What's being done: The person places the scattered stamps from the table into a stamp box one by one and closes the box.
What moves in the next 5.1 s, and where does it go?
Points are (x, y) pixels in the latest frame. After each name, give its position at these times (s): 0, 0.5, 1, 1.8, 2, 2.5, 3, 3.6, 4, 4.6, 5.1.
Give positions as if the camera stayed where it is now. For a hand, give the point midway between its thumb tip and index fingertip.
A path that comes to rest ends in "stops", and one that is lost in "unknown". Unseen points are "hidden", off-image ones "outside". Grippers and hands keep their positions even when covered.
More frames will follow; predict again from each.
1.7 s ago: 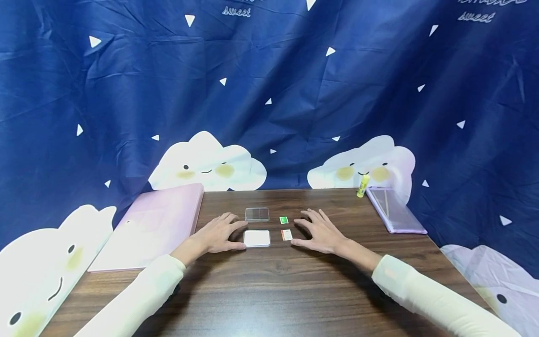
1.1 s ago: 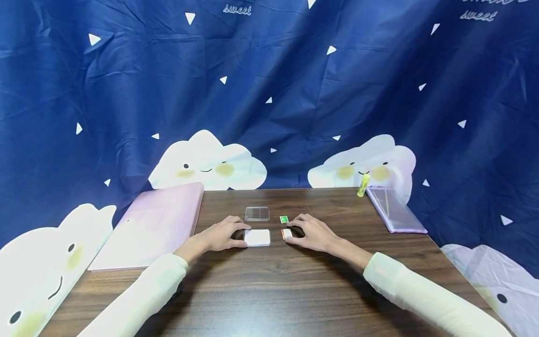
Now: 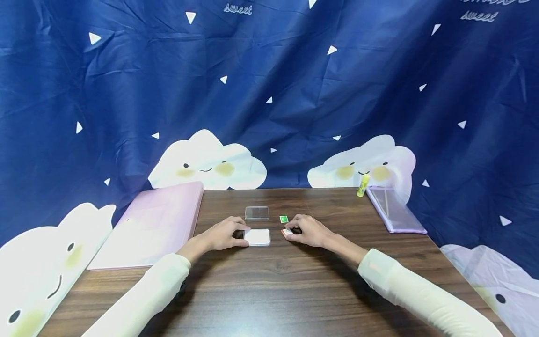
white and orange stamp: (287, 232) (288, 232) (288, 232) (287, 233) (287, 233) (283, 227) (273, 228) (262, 234) (258, 235) stops
right hand: (292, 231) (293, 232) (293, 232) (293, 228) (293, 228) (290, 222) (279, 224) (269, 229) (266, 231) (262, 232) (261, 233)

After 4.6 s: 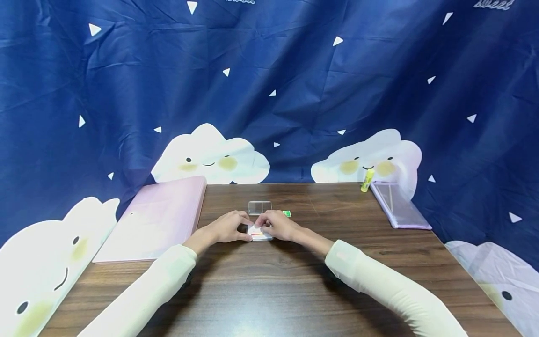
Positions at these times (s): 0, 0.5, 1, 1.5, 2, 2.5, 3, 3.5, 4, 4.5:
right hand: (265, 227) (264, 228) (265, 228) (265, 228) (264, 226) (271, 220) (288, 209) (293, 210) (291, 212) (291, 215)

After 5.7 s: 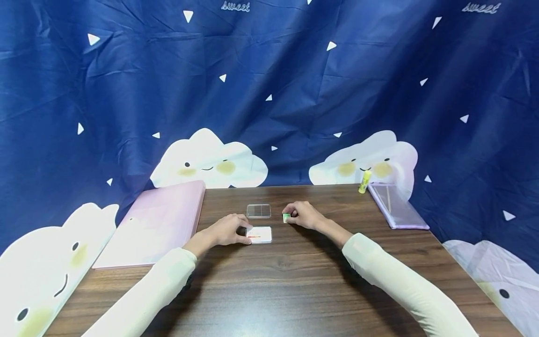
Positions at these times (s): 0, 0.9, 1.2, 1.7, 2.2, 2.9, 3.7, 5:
green stamp: (286, 218) (285, 219) (281, 221) (273, 226) (268, 230) stops
right hand: (291, 217) (289, 216) (285, 218) (278, 223) (273, 227) (271, 230) (272, 232) (277, 217)

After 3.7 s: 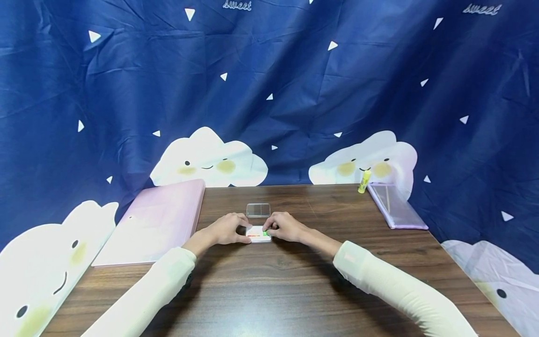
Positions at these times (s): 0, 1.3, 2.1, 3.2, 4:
left hand: (258, 234) (259, 224) (258, 211) (257, 214) (257, 217)
right hand: (272, 231) (277, 216) (281, 208) (272, 212) (273, 216)

